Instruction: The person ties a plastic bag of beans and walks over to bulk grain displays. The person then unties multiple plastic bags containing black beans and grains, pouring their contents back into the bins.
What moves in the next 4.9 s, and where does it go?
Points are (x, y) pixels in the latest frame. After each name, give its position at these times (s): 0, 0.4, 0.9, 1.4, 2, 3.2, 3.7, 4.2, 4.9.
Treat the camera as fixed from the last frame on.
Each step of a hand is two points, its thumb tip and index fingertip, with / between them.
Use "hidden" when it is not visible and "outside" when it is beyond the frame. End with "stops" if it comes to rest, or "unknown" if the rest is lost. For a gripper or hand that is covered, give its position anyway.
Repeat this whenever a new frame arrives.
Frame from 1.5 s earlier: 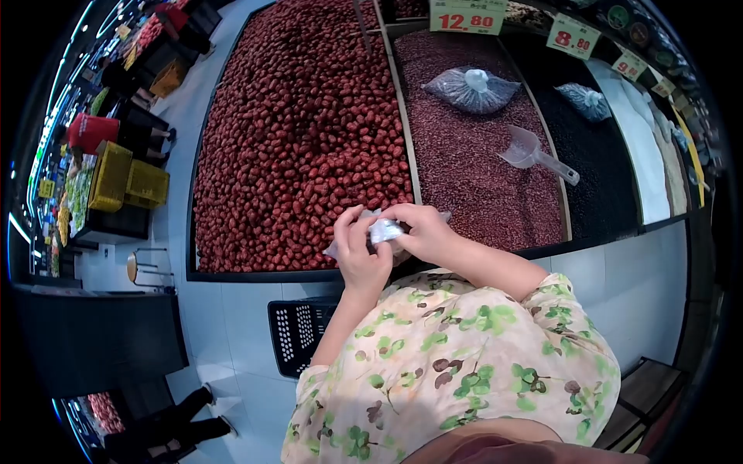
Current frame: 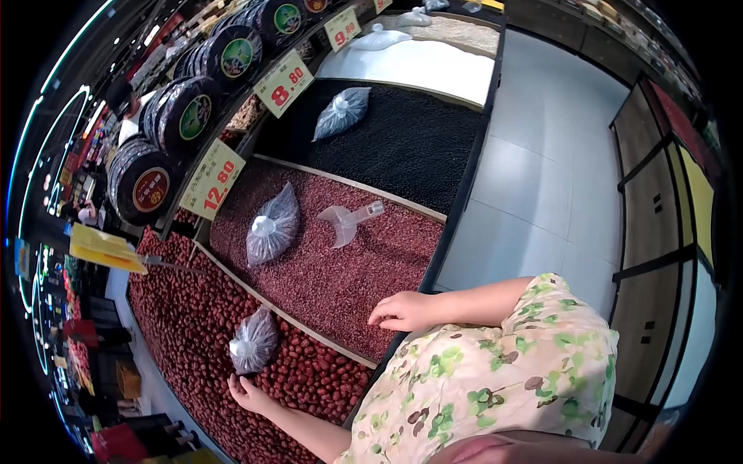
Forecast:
black shopping basket with green handle: (396, 455) (396, 455) (412, 437) (427, 410) (471, 388) (459, 298) (473, 267) hidden hidden
left hand: (239, 378)/(231, 374) outside (415, 420)/(410, 421) (481, 386)/(461, 385) (538, 312)/(527, 313) (496, 199)/(498, 202) (508, 167)/(508, 172) (526, 122)/(525, 127) (508, 96)/(507, 99)
right hand: (384, 327)/(373, 324) (393, 311)/(382, 312) (429, 274)/(419, 274) (579, 234)/(579, 235) (576, 183)/(573, 183) (572, 145)/(570, 145) (557, 123)/(556, 125) (577, 112)/(577, 114) (571, 92)/(572, 93)

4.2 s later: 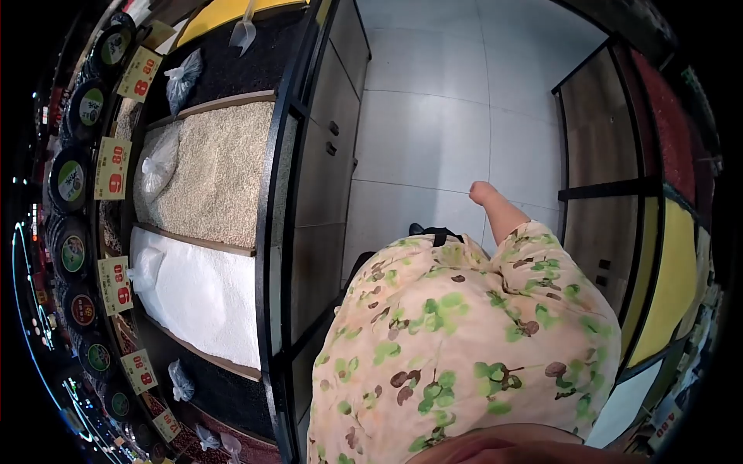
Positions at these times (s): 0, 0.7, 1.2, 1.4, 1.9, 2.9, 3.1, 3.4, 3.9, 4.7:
black shopping basket with green handle: hidden hidden hidden (317, 325) (367, 277) (343, 210) (342, 211) (349, 207) (347, 179) (340, 175)
left hand: (342, 311)/(344, 313) (325, 232)/(326, 235) (313, 213)/(314, 216) (328, 234)/(330, 238) (376, 201)/(374, 212) (313, 152)/(316, 169) (313, 150)/(314, 168) (323, 142)/(325, 160) (347, 119)/(341, 134) (344, 136)/(343, 148)
right hand: (471, 195)/(472, 192) (464, 154)/(467, 151) (442, 123)/(445, 121) (411, 89)/(412, 88) (407, 45)/(408, 47) (364, 41)/(365, 41) (362, 33)/(362, 34) (348, 22)/(351, 23) (351, 23)/(353, 25) outside

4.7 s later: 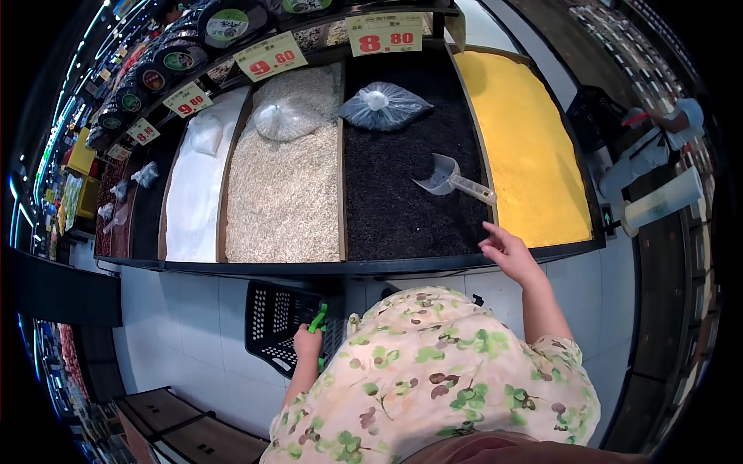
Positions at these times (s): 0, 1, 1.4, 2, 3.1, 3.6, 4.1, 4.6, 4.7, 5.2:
black shopping basket with green handle: (290, 325) (278, 326) (276, 324) (269, 308) stops
clear plastic scoop: (448, 179) (445, 167) (461, 181) (455, 207) (481, 189) (492, 213) (486, 229) (517, 211) (502, 205) (461, 247)
left hand: (317, 330)/(310, 327) (319, 327)/(309, 326) (316, 323)/(309, 321) (351, 263)/(350, 230) (428, 228)/(439, 192) (432, 223)/(452, 197) (476, 271)/(504, 245) (441, 217)/(433, 198) (437, 203)/(464, 209) (406, 203)/(442, 197)
right hand: (484, 251)/(485, 227) (477, 186)/(475, 169) (498, 210)/(492, 189) (515, 244)/(517, 222) (557, 241)/(560, 219) (563, 260)/(567, 240) (560, 271)/(561, 251) (601, 266)/(601, 246) (591, 267)/(590, 246) (556, 271)/(550, 256)

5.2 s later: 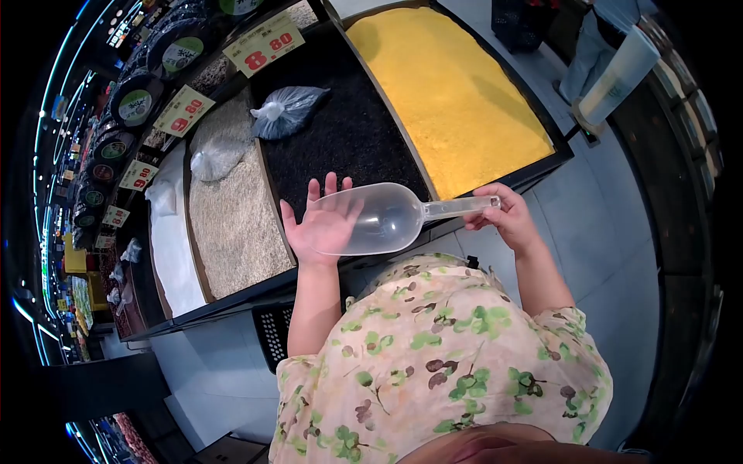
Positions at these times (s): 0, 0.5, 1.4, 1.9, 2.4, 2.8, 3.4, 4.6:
clear plastic scoop: (385, 217) (407, 237) (421, 243) (414, 225) (420, 212) stops
left hand: (285, 202)/(313, 182) (336, 229)/(352, 220) (372, 244)/(386, 248) (359, 234)/(373, 236) (346, 214)/(344, 210) (349, 213)/(347, 210) (340, 214)/(338, 214) (332, 279)/(331, 281)
right hand: (486, 209)/(476, 193) (500, 223)/(484, 204) (485, 219)/(463, 203) (428, 208)/(410, 192) (432, 185)/(417, 180) stops

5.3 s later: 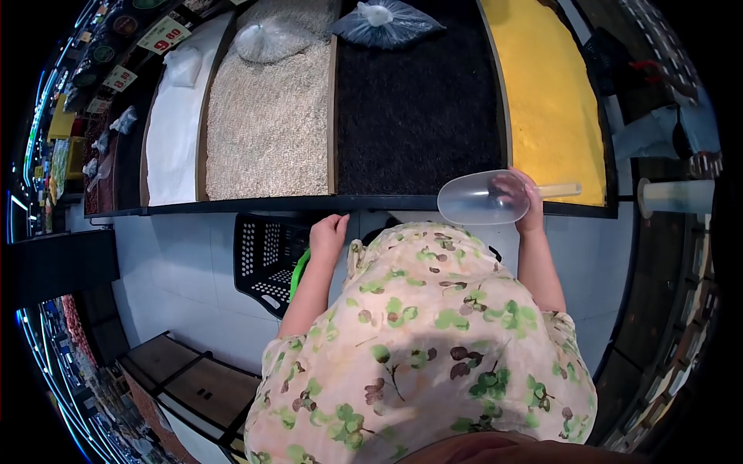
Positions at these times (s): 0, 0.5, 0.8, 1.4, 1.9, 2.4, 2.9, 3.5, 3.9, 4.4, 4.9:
clear plastic scoop: (495, 196) (497, 193) (498, 189) (495, 175) (503, 154) (483, 122) (476, 122) stops
left hand: (347, 220)/(342, 223) (337, 217)/(327, 224) (332, 216)/(323, 218) (331, 209)/(321, 217) (329, 207)/(319, 215) (329, 203)/(318, 213) (326, 201)/(319, 212) (322, 199)/(318, 211) stops
right hand: (527, 183)/(510, 167) (529, 181)/(513, 167) (533, 181)/(514, 169) (535, 174)/(515, 165) (532, 158)/(532, 154) (483, 112)/(501, 108) (505, 121)/(516, 103) (476, 73)/(478, 69) (474, 73)/(477, 69) (474, 70)/(476, 69) (485, 63)/(486, 65)

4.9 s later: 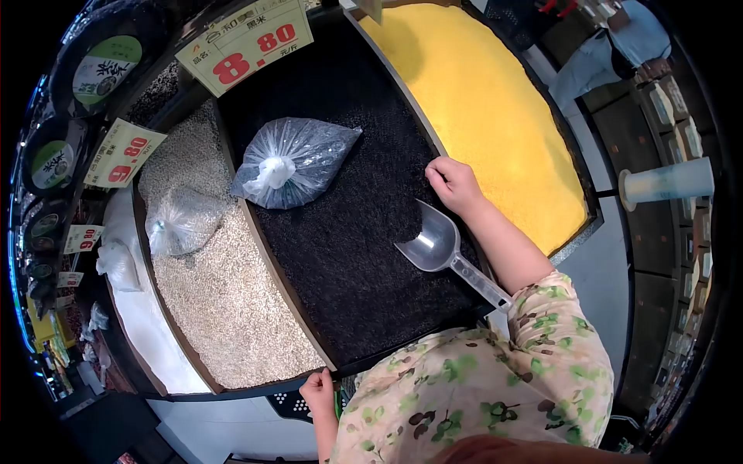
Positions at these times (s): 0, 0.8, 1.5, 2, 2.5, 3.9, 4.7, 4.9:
clear plastic bag of black rice: (293, 162) (293, 162) (293, 162) (293, 162) (293, 162) (279, 165) (283, 256) (291, 346)
right hand: (428, 172)/(430, 172) (374, 381)/(368, 389) (186, 144)/(193, 130) (231, 135)/(232, 134) (293, 439)/(280, 438) (266, 175)/(255, 155) (244, 308)/(207, 272) (265, 415)/(228, 397)

